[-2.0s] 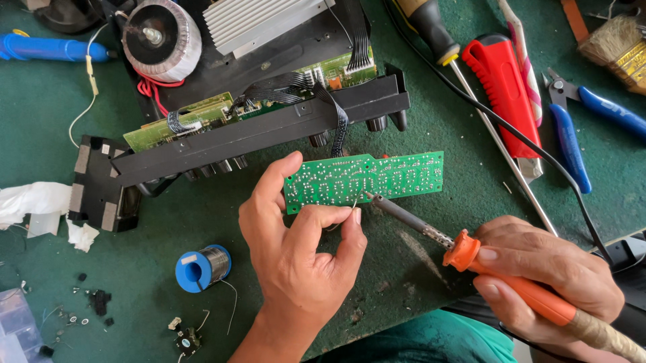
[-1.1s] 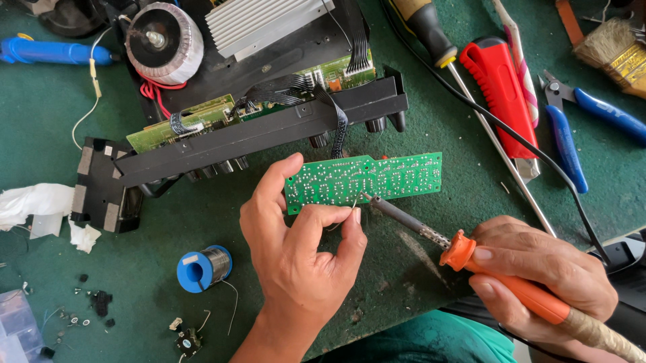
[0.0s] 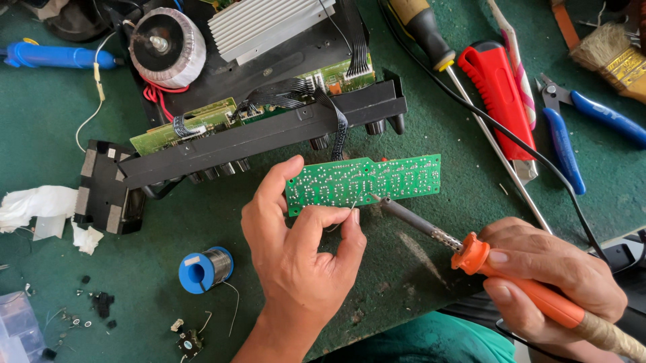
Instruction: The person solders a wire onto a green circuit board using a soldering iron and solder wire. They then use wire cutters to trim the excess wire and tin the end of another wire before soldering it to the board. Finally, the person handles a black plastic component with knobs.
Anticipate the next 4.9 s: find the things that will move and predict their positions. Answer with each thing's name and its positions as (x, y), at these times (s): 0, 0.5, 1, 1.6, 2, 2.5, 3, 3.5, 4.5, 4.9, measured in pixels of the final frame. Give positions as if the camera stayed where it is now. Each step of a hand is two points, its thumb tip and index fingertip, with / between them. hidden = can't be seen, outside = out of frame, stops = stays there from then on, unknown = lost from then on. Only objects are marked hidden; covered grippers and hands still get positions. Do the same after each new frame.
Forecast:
orange-handled soldering iron: (519, 283) (521, 283) (520, 283) (532, 292) outside outside outside outside outside outside
green circuit board: (363, 183) (363, 181) (364, 184) (364, 183) (363, 180) (357, 175) (355, 186) (363, 186) (355, 171) (355, 171)
short piece of solder wire: (353, 207) (353, 208) (357, 211) (354, 215) (345, 215) (340, 206) (338, 216) (340, 210) (329, 199) (329, 199)
left hand: (346, 210)/(346, 223) (348, 210)/(344, 221) (350, 213)/(349, 225) (354, 212)/(347, 223) (342, 221)/(335, 215) (339, 230)/(328, 221) (307, 232)/(295, 197) (281, 213)/(285, 180) (75, 204)/(35, 196) (133, 199)/(82, 178)
right hand: (497, 288)/(493, 258) (500, 286)/(496, 258) (499, 286)/(496, 257) (513, 291)/(509, 266) outside outside outside outside (411, 137)/(362, 137) (417, 146)/(371, 142)

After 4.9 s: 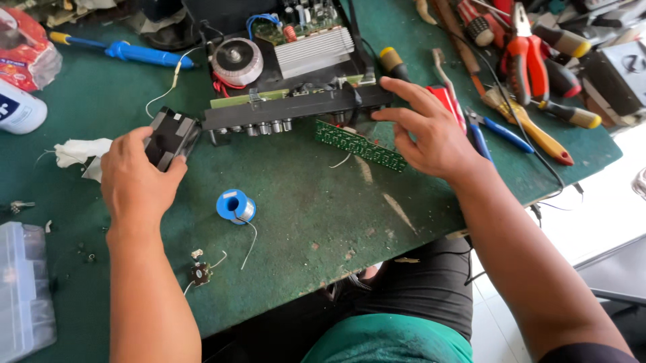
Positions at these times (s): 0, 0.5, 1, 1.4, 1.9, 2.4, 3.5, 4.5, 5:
right hand: (401, 122)/(376, 117) (401, 127)/(378, 117) (400, 129)/(378, 115) (400, 129)/(375, 116) (398, 127)/(372, 116) (399, 128)/(375, 115) (266, 167)/(254, 134) stops

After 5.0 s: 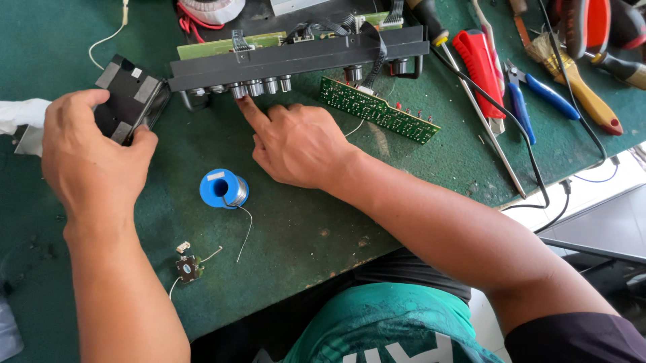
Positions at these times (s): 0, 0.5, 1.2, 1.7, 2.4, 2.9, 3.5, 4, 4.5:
right hand: (256, 140)/(242, 95) (255, 140)/(242, 95) (257, 136)/(243, 93) (260, 138)/(243, 93) (263, 139)/(246, 97) (263, 139)/(247, 98) (264, 138)/(245, 96) (264, 139)/(247, 99) (273, 163)/(257, 117)

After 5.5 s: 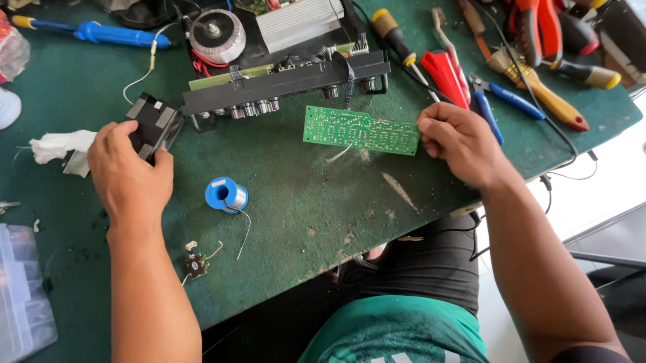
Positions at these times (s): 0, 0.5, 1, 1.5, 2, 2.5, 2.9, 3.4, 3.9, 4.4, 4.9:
green circuit board: (361, 131) (359, 134) (360, 138) (359, 145) (359, 147) (357, 146) (356, 146) stops
right hand: (422, 123)/(420, 136) (419, 126)/(420, 141) (420, 126)/(420, 144) (420, 130)/(423, 149) (419, 130)/(421, 147) (418, 130)/(421, 149) (417, 131)/(420, 149) (417, 130)/(420, 148) stops

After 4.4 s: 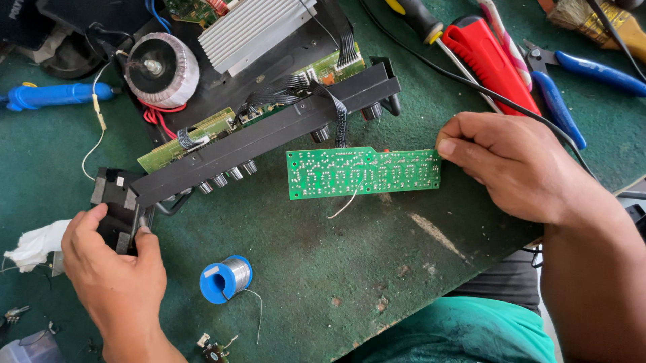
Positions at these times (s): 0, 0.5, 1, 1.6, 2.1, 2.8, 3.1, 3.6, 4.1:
green circuit board: (363, 171) (362, 171) (363, 173) (364, 176) (371, 179) (370, 180) (371, 180) stops
right hand: (444, 145)/(446, 163) (442, 144)/(447, 163) (442, 145)/(447, 163) (443, 148)/(447, 169) (450, 147)/(457, 175) stops

